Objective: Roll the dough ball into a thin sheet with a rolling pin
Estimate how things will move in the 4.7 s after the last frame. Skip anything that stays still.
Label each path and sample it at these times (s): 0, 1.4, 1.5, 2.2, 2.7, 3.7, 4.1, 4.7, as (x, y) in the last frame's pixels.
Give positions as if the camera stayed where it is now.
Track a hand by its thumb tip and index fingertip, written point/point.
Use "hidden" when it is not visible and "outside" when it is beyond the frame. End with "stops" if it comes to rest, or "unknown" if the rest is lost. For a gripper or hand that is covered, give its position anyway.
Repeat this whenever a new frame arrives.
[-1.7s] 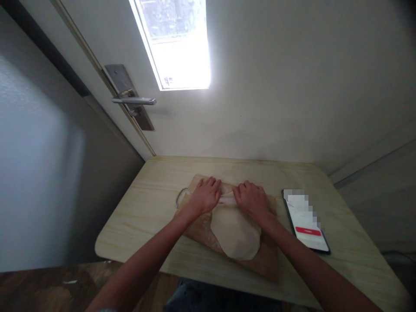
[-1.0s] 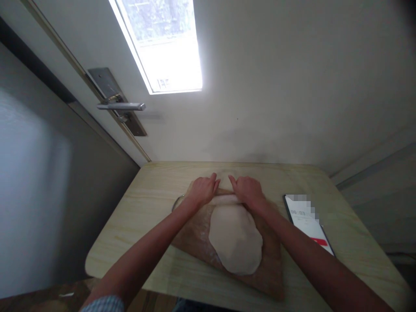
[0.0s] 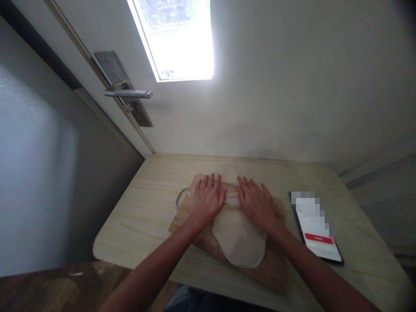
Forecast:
wooden rolling pin: (233, 200) (232, 203) (232, 201) (230, 193) (230, 188) (230, 207) (231, 197) (230, 189)
left hand: (224, 190)/(220, 176) (223, 198)/(219, 183) (223, 193)/(219, 179) (223, 175)/(217, 167) (221, 168)/(216, 164) (226, 213)/(219, 196) (226, 189)/(220, 176) (226, 177)/(217, 169)
right hand: (241, 190)/(238, 178) (242, 197)/(239, 186) (240, 194)/(238, 182) (236, 176)/(236, 166) (233, 169)/(237, 161) (239, 211)/(237, 193) (231, 187)/(232, 175) (230, 176)/(236, 166)

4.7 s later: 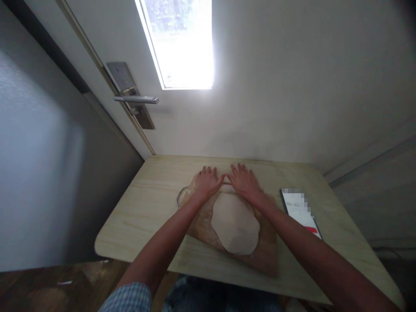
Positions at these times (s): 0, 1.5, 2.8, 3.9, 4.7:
wooden rolling pin: (228, 188) (227, 187) (228, 193) (240, 200) (235, 197)
flattened sheet of dough: (235, 223) (235, 224) (237, 232) (235, 217) (234, 214)
left hand: (224, 176)/(215, 169) (225, 171)/(217, 166) (224, 219)/(222, 211) (230, 190)/(229, 189) (230, 205)/(222, 186)
right hand: (228, 176)/(233, 167) (227, 171)/(230, 165) (234, 199)/(231, 190) (248, 209)/(242, 198) (244, 186)/(241, 175)

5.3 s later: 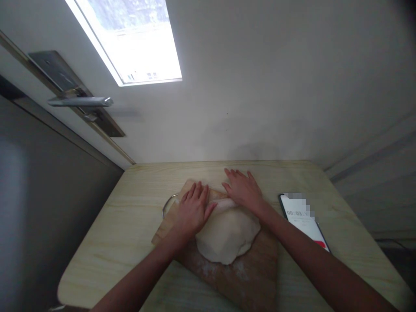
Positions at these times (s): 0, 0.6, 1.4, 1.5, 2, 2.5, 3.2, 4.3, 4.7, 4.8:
wooden rolling pin: (222, 206) (217, 197) (226, 219) (226, 216) (225, 210) (227, 214) (229, 222) (225, 211) (227, 217) (226, 210)
left hand: (215, 204)/(208, 187) (208, 186)/(202, 187) (215, 220)/(209, 200) (213, 215)/(210, 195) (213, 202)/(209, 183) (211, 211)/(211, 190) (214, 222)/(212, 202) (213, 201)/(206, 184) (216, 210)/(212, 191) (215, 197)/(209, 181)
right hand: (224, 184)/(225, 170) (218, 169)/(221, 162) (238, 209)/(236, 194) (237, 205)/(235, 192) (233, 198)/(234, 184) (240, 204)/(236, 189) (243, 214)/(238, 197) (232, 197)/(233, 181) (235, 205)/(232, 189) (230, 194)/(229, 179)

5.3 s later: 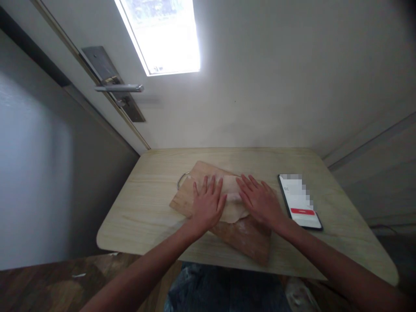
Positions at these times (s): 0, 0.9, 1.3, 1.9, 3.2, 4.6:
wooden rolling pin: (234, 198) (232, 187) (232, 188) (228, 180) (228, 174) (254, 172)
flattened sheet of dough: (231, 200) (228, 192) (232, 200) (231, 197) (228, 189) (227, 213)
left hand: (226, 194)/(222, 178) (226, 178)/(221, 164) (224, 182)/(220, 171) (218, 167)/(213, 159) (224, 164)/(215, 159) (192, 210)/(183, 194)
right hand: (240, 191)/(236, 179) (235, 177)/(234, 165) (235, 180)/(234, 170) (230, 165)/(232, 157) (226, 162)/(228, 159) (251, 172)/(252, 177)

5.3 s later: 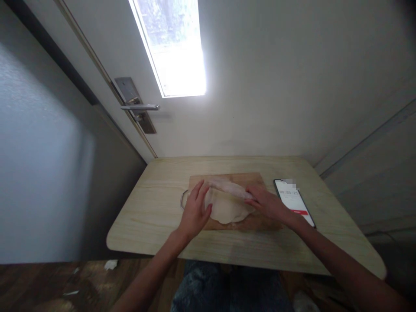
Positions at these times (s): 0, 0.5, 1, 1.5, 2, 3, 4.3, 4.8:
wooden rolling pin: (238, 192) (258, 183) (260, 184) (246, 189) (243, 202) (244, 199) (244, 194) (244, 192)
flattened sheet of dough: (229, 204) (230, 203) (229, 198) (234, 210) (231, 205) (231, 204) (234, 211) (233, 212)
left hand: (208, 205)/(209, 190) (230, 192)/(223, 183) (220, 186)/(217, 178) (213, 206)/(212, 194) (248, 230)/(249, 231) (248, 229)/(251, 231) (234, 182)/(235, 174) (237, 173)/(234, 164)
right hand: (248, 198)/(247, 195) (261, 192)/(263, 194) (261, 192)/(262, 194) (253, 197)/(252, 195) (236, 197)/(235, 188) (233, 190)/(235, 178) (247, 186)/(247, 177) (248, 181)/(248, 171)

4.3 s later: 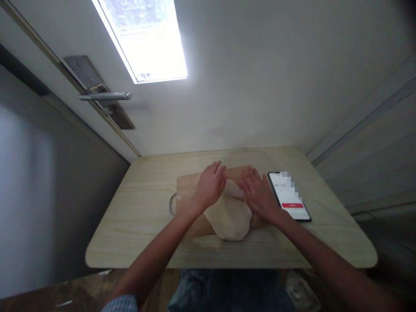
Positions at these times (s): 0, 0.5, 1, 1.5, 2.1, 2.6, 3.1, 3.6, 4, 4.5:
wooden rolling pin: (238, 192) (238, 189) (235, 195) (239, 184) (237, 186) (234, 191) (231, 180) (234, 186) (234, 198) (228, 177)
left hand: (226, 180)/(227, 172) (229, 170)/(226, 159) (226, 185)/(225, 171) (231, 163)/(224, 155) (230, 167)/(224, 157) (224, 182)/(219, 173) (225, 162)/(218, 154) (222, 177)/(215, 170) (220, 203)/(211, 186) (222, 158)/(216, 157)
right hand: (241, 183)/(240, 173) (241, 177)/(241, 166) (237, 192)/(234, 179) (241, 171)/(242, 163) (236, 173)/(236, 163) (231, 190)/(230, 177) (228, 167)/(229, 156) (226, 184)/(230, 173) (226, 209)/(227, 189) (225, 162)/(228, 155)

